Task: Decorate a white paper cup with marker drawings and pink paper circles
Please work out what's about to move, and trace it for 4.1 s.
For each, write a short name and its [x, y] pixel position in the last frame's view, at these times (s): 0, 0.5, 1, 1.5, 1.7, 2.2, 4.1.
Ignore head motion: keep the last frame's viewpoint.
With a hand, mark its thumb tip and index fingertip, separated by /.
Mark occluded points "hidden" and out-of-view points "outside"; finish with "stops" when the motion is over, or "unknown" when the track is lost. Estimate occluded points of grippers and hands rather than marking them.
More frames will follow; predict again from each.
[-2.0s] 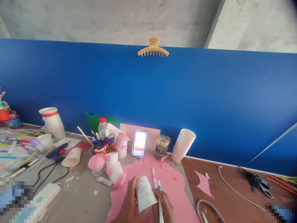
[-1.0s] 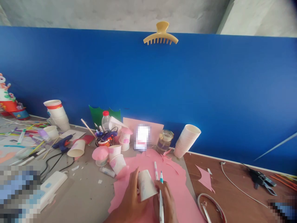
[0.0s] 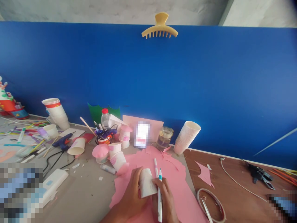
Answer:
white marker with teal band: [160, 195] [161, 196] [170, 198] stops
left hand: [149, 192]/[144, 169] [147, 187]/[144, 169] [152, 188]/[147, 172] [155, 189]/[150, 175] [155, 188]/[150, 174] [155, 190]/[151, 175] [148, 188]/[143, 169]
right hand: [156, 190]/[153, 182] [157, 191]/[153, 183] [166, 191]/[161, 181] [166, 186]/[162, 182] [165, 187]/[161, 183] [165, 186]/[160, 186] [165, 186]/[157, 184]

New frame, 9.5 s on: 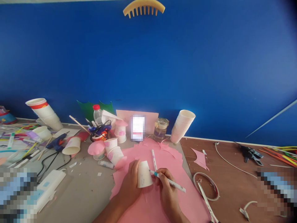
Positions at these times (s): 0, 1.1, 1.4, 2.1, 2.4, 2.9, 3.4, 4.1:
white marker with teal band: [168, 180] [165, 188] stops
right hand: [159, 173]/[157, 176] [157, 178]/[154, 180] [156, 178]/[153, 179] [154, 178]/[152, 179] [154, 178]/[152, 179] [155, 177]/[153, 178] [154, 177]/[151, 176] [156, 178]/[153, 179]

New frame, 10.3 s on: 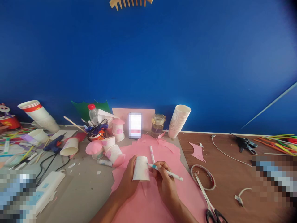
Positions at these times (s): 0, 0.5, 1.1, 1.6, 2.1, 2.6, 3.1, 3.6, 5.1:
white marker with teal band: [165, 172] [167, 171] [165, 172] [165, 172] [165, 172] [168, 171] [159, 178] [158, 180] [159, 185]
right hand: [158, 164]/[157, 170] [160, 164]/[159, 169] [158, 164]/[158, 171] [158, 165]/[158, 172] [158, 165]/[158, 172] [162, 162]/[158, 161] [150, 172]/[150, 163] [151, 175]/[154, 164] [152, 177]/[148, 174]

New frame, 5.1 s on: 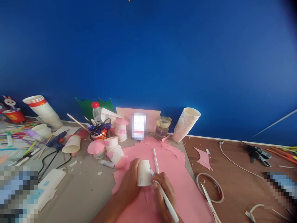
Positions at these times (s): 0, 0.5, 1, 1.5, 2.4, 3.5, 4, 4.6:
white marker with teal band: [163, 195] [167, 183] [158, 191] [150, 203] [159, 203] [152, 201] stops
left hand: [141, 174]/[140, 159] [145, 174]/[138, 156] [140, 173]/[136, 156] [138, 173]/[137, 159] [133, 172]/[137, 163] [135, 169]/[140, 169] [136, 173]/[141, 173] [137, 176]/[142, 172]
right hand: [156, 184]/[152, 181] [161, 176]/[162, 166] [154, 186]/[151, 175] [148, 200]/[142, 190] [150, 202]/[148, 184] [148, 198]/[145, 188] [148, 209]/[143, 190] [151, 201]/[146, 185]

